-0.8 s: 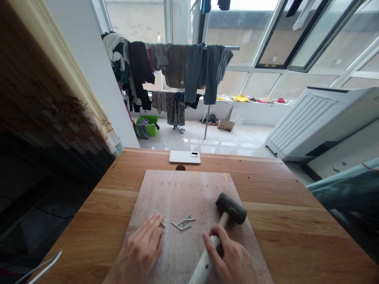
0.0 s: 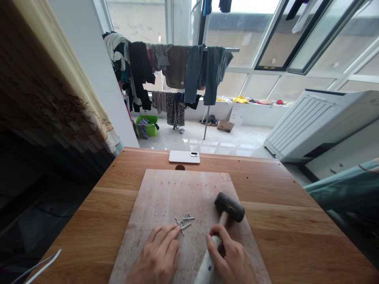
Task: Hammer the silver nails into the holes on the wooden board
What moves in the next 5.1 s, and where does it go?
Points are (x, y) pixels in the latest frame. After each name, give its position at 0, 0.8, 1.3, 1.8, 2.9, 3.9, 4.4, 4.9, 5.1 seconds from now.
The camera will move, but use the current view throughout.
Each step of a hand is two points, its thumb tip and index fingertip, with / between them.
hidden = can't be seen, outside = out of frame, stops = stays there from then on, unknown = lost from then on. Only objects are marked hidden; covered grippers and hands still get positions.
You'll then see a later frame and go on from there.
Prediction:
black rubber mallet: (223, 219) (221, 195) (230, 184) (231, 187) (236, 190) (233, 194) (230, 194) (236, 192) (235, 192)
silver nail: hidden (196, 186) (214, 180) (218, 183) (216, 181) (217, 183) stops
left hand: (173, 244)/(179, 247) (195, 188)/(200, 187) (213, 180)/(218, 177) (216, 184)/(222, 184) (215, 185)/(219, 180) (214, 185)/(220, 178) (214, 185)/(221, 176) (215, 185)/(218, 178) (206, 190)/(210, 191)
right hand: (208, 232)/(208, 239) (224, 209)/(222, 198) (228, 189)/(226, 189) (228, 193)/(227, 190) (237, 194)/(229, 190) (231, 199)/(223, 190) (229, 201)/(223, 189) (231, 197)/(227, 191) (230, 195)/(228, 193)

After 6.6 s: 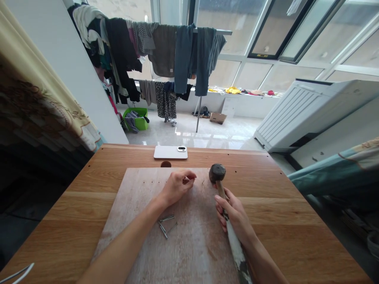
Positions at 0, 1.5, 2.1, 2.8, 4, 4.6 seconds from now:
black rubber mallet: (220, 189) (205, 193) (218, 186) stops
left hand: (192, 180)/(196, 181) (192, 182)/(197, 174) (197, 184)/(194, 175) (174, 226)/(182, 230) (177, 181)/(185, 185) (180, 182)/(187, 186)
right hand: (213, 193)/(214, 192) (204, 198)/(197, 188) (215, 190)/(210, 183) (212, 190)/(213, 191) stops

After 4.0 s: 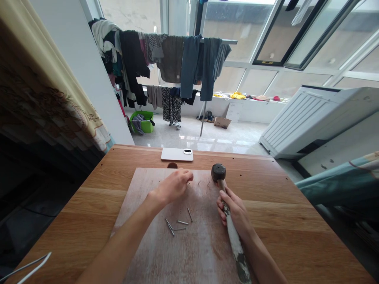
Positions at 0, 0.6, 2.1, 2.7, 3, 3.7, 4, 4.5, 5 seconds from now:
black rubber mallet: (222, 187) (222, 187) (206, 190) (203, 194) (203, 194) (210, 189) (209, 189) (209, 189) (204, 185)
silver nail: (190, 215) (190, 215) (190, 215) (190, 215) (190, 215) (185, 197) (183, 191) (180, 181) (182, 180)
left hand: (184, 182)/(191, 185) (187, 182)/(194, 187) (190, 184)/(195, 178) (189, 183)/(195, 178) (189, 183)/(195, 176) (195, 219)/(195, 223) (191, 214)/(190, 219) (181, 180)/(183, 179) (180, 182)/(182, 181)
right hand: (217, 189)/(218, 193) (217, 189)/(218, 193) (206, 197)/(198, 185) (201, 199)/(194, 190) (201, 200)/(194, 190) (207, 195)/(201, 186) (207, 195)/(201, 187) (207, 195)/(201, 185) (201, 190)/(196, 181)

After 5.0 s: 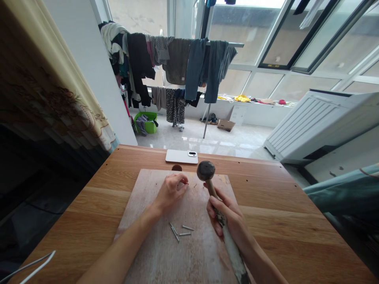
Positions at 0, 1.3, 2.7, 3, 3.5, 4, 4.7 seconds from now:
black rubber mallet: (211, 189) (199, 197) (206, 198) (207, 207) (210, 222) (210, 223) (187, 191)
silver nail: (188, 228) (188, 228) (175, 185) (175, 182) stops
left hand: (185, 185)/(187, 185) (185, 185)/(190, 180) (173, 185)/(177, 187) (173, 184)/(177, 187) (177, 183)/(179, 181) (177, 183)/(178, 184) (177, 184)/(181, 178)
right hand: (208, 195)/(202, 185) (198, 204)/(190, 194) (201, 201)/(198, 204) (201, 209)/(200, 213) (201, 222)/(206, 233) (201, 221)/(204, 233) (179, 187)/(184, 197)

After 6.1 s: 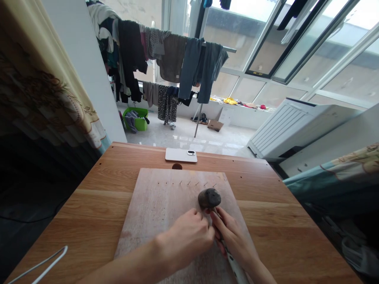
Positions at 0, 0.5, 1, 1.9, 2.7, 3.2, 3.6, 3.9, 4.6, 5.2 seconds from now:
black rubber mallet: (214, 213) (215, 213) (215, 213) (215, 213) (190, 191) (184, 192) (196, 214) stops
silver nail: (179, 226) (179, 226) (179, 226) (179, 226) (179, 226) (179, 226) (179, 226) hidden hidden (165, 182)
left hand: (202, 241)/(208, 234) (175, 182)/(180, 177) (173, 181)/(176, 181) (172, 181)/(175, 181) (172, 183)/(177, 175) (174, 183)/(177, 173) (171, 199)/(171, 198) (174, 226)/(177, 226) (177, 224)/(187, 226) (162, 183)/(165, 185)
right hand: (210, 210)/(210, 221) (211, 209)/(208, 217) (210, 210)/(207, 218) (210, 210)/(208, 218) (185, 187)/(180, 193) (177, 189)/(178, 198) (192, 212)/(188, 219) (193, 212)/(190, 219) (194, 212)/(192, 223) (193, 212)/(190, 219)

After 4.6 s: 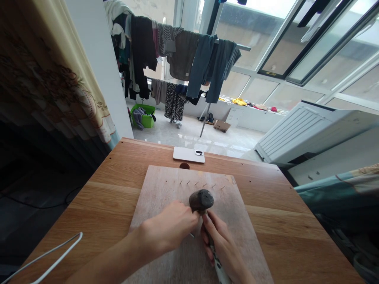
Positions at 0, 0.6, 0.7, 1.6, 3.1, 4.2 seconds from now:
black rubber mallet: (205, 215) (205, 215) (205, 216) (204, 215) (183, 195) (204, 216)
left hand: (183, 224)/(194, 227) (170, 181)/(173, 183) (170, 182)/(173, 185) (175, 182)/(177, 182) (173, 182)/(178, 178) (191, 236)/(196, 236)
right hand: (202, 214)/(199, 224) (202, 213)/(197, 220) (202, 214)/(197, 220) (202, 213)/(196, 218) (177, 189)/(175, 194) (201, 214)/(198, 222)

